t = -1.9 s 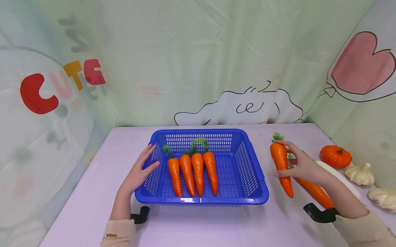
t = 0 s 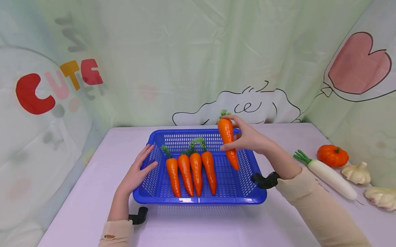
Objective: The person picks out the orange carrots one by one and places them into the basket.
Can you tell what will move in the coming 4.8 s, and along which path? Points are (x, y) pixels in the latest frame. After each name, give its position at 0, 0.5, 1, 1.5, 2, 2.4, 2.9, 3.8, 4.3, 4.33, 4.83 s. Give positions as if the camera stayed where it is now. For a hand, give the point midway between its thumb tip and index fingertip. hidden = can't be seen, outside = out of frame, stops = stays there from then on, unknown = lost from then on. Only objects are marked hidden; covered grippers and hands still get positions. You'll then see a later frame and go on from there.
orange carrot with short leaves: (228, 141) (216, 142) (203, 146) (191, 154) (185, 160) (181, 165) (177, 169) (178, 174) stops
right hand: (231, 132) (219, 134) (205, 139) (194, 146) (188, 153) (183, 158) (183, 160) (186, 150) (194, 145) (195, 145) (208, 142)

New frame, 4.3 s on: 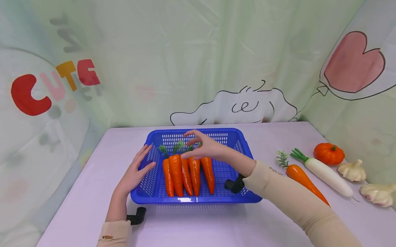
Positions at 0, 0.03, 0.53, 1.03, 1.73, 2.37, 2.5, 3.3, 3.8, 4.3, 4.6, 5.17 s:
right hand: (192, 145) (192, 145) (205, 141) (223, 141) (250, 138) (276, 141) (281, 142) (302, 151) (308, 156) (310, 161) (309, 164) (301, 176)

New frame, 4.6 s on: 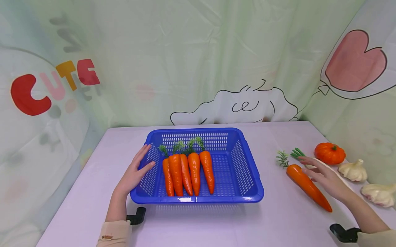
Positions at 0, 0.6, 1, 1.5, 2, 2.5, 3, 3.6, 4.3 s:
orange carrot with bushy leaves: (308, 185) (308, 185) (303, 187) (301, 185) (296, 179) (284, 172) (273, 163) (252, 154) (229, 147)
right hand: (309, 164) (301, 176) (301, 178) (302, 173) (298, 167) (289, 159) (277, 150) (256, 142) (233, 136)

